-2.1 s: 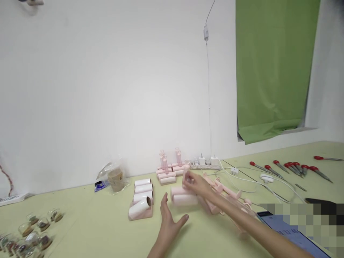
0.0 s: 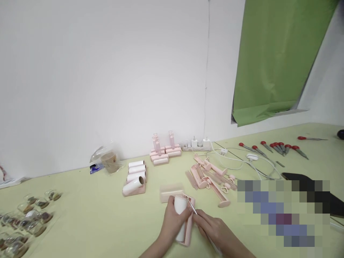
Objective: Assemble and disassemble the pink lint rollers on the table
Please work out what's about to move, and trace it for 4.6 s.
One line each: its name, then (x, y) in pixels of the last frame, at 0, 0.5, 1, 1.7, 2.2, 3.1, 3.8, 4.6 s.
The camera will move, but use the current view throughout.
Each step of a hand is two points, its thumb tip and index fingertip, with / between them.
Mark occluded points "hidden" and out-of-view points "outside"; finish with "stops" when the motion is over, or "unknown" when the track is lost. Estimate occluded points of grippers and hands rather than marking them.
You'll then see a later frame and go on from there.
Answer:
pink lint roller frame: (189, 226) (189, 219) (189, 219) (189, 219) (189, 219) (189, 219) (179, 210) (149, 195)
white lint roll: (180, 215) (170, 197) (166, 198) (172, 170) (163, 166) (171, 197) (131, 197) (131, 197)
translucent roller cover: (172, 191) (172, 191) (172, 191) (172, 191) (172, 191) (173, 203) (132, 203) (132, 203)
clear roller handle: hidden hidden hidden (209, 227) (209, 227) (209, 227) (193, 212) (207, 198)
pink heart-loop handle cap: hidden hidden hidden (231, 239) (231, 239) (231, 239) (230, 233) (228, 226)
clear-handled screwdriver: (202, 224) (211, 218) (194, 210) (182, 173) (171, 187) (215, 186) hidden hidden
left hand: (190, 208)/(182, 204) (174, 199)/(170, 194) (170, 201)/(165, 196) (179, 174)/(173, 167) (169, 169)/(160, 159) (174, 208)/(175, 186) (164, 197)/(161, 190) (162, 189)/(157, 183)
right hand: (199, 224)/(190, 223) (196, 208)/(190, 213) (186, 207)/(181, 213) (174, 173)/(175, 164) (175, 174)/(173, 171) (207, 185)/(203, 189) (192, 214)/(191, 210) (195, 192)/(193, 192)

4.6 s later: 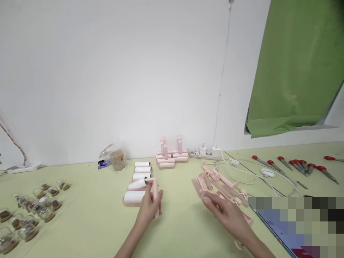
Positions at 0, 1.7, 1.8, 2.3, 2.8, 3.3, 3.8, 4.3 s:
pink lint roller frame: (156, 197) (181, 203) (181, 203) (181, 203) (181, 203) (181, 203) (181, 203) (191, 192)
clear roller handle: (215, 209) (182, 238) (182, 235) (185, 212) (188, 213) (176, 218) (187, 219) hidden
pink heart-loop handle cap: (239, 244) hidden (189, 223) (191, 208) (194, 210) (201, 211) (208, 211) hidden
clear-handled screwdriver: hidden (192, 220) (192, 209) (189, 191) (192, 191) (206, 181) (219, 185) (213, 210)
left hand: (168, 193)/(162, 187) (194, 230)/(187, 236) (192, 233)/(187, 234) (196, 216)/(189, 215) (197, 216)/(195, 213) (183, 221)/(178, 217) (188, 223)/(189, 217) (184, 197)/(184, 192)
right hand: (202, 201)/(200, 200) (183, 224)/(179, 225) (186, 212)/(183, 214) (189, 194)/(191, 205) (192, 196)/(195, 208) (202, 186)/(204, 194) (221, 177)/(207, 176) (212, 209)/(207, 206)

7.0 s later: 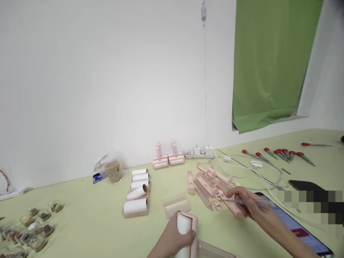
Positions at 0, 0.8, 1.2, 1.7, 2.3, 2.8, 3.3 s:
clear-handled screwdriver: (247, 202) (221, 245) (216, 225) (202, 217) (203, 214) (192, 179) (176, 200)
pink lint roller frame: (193, 233) (197, 240) (199, 236) stops
white lint roll: (184, 231) (188, 232) (175, 216) (170, 210) (172, 210) (177, 188) (170, 170)
clear roller handle: (215, 252) (218, 245) (219, 242) stops
left hand: (194, 231)/(189, 219) (199, 225)/(193, 219) (183, 207)/(177, 206) (176, 209)/(174, 205) (176, 211)/(173, 206) (182, 190)/(180, 179) (172, 166)/(167, 160)
right hand: (231, 194)/(223, 198) (202, 229)/(198, 234) (202, 213)/(199, 218) (189, 210)/(184, 213) (189, 206)/(185, 210) (179, 178)/(183, 180) (177, 186)/(176, 186)

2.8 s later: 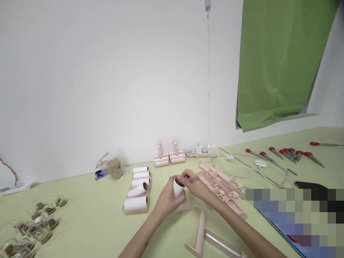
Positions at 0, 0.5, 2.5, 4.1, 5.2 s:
clear-handled screwdriver: (192, 179) (176, 200) hidden hidden (210, 207)
pink lint roller frame: (200, 233) (200, 233) (192, 219) (172, 196) (187, 187)
white lint roll: (178, 188) (171, 170) (133, 217) stops
clear roller handle: (221, 244) (221, 244) (208, 233) (247, 225) (176, 227)
left hand: (183, 190)/(180, 179) (173, 165)/(168, 159) (199, 225)/(198, 208) (177, 189)/(174, 189) (188, 197)/(184, 200)
right hand: (180, 178)/(183, 180) (177, 186)/(177, 186) (200, 238)/(207, 242) (240, 228)/(234, 219) (203, 224)/(196, 208)

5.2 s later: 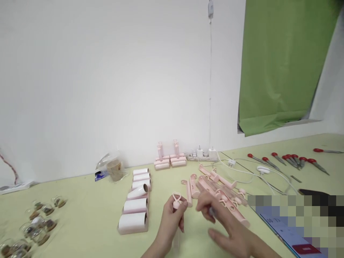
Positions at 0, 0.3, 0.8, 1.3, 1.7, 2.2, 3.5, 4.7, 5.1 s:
clear-handled screwdriver: (212, 212) (209, 194) (198, 216) (245, 203) (217, 191) (208, 209) hidden (222, 216) (225, 230)
clear roller handle: (177, 233) (188, 242) (191, 226) (184, 222) (190, 224) (184, 214) (165, 207) stops
pink heart-loop handle cap: (177, 201) (187, 208) (195, 218) (199, 223) (201, 227) hidden hidden hidden hidden
pink lint roller frame: (178, 159) (178, 159) (178, 159) (178, 159) (178, 159) (178, 159) (183, 221) (190, 231) (196, 222)
white lint roll: (179, 163) (179, 163) (179, 163) (179, 163) (179, 163) (179, 163) (187, 232) (182, 222) (188, 212)
translucent roller cover: hidden hidden hidden hidden hidden hidden (187, 237) (194, 224) (194, 224)
left hand: (189, 202)/(185, 204) (196, 214)/(193, 210) (207, 232)/(204, 228) (188, 236)/(190, 227) (188, 233)/(192, 226) (186, 234)/(192, 218) (181, 228)/(169, 201) (189, 218)/(187, 212) (195, 209)/(190, 204)
right hand: (205, 231)/(197, 214) (204, 206)/(205, 203) (192, 214)/(191, 217) (226, 196)/(221, 201) (205, 188)/(199, 190) (214, 212)/(203, 207) (184, 208)/(187, 210) (203, 207)/(204, 219) (205, 212)/(206, 222)

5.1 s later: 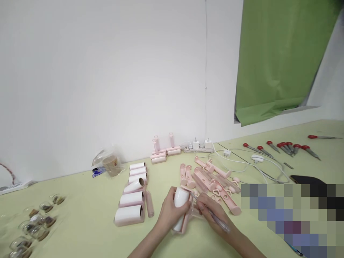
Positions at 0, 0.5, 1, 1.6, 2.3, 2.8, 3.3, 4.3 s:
clear-handled screwdriver: (216, 219) (211, 215) (206, 211) (207, 226) (214, 229) (213, 224) (212, 227) (188, 175)
pink lint roller frame: (188, 214) (198, 190) (196, 186) (196, 186) (196, 186) (196, 186) (196, 186) hidden
white lint roll: (180, 204) (185, 182) (170, 205) (168, 213) (172, 213) (171, 210) (173, 214) (179, 188)
left hand: (188, 201)/(183, 196) (189, 175)/(183, 174) (175, 207)/(172, 197) (173, 219)/(170, 209) (175, 219)/(173, 211) (174, 217)/(173, 206) (174, 222)/(174, 214) (185, 191)/(182, 180)
right hand: (198, 203)/(199, 213) (201, 185)/(199, 190) (193, 199)/(194, 213) (193, 212)/(198, 229) (196, 214)/(200, 232) (197, 209)/(201, 228) (196, 213)/(202, 233) (180, 186)/(181, 172)

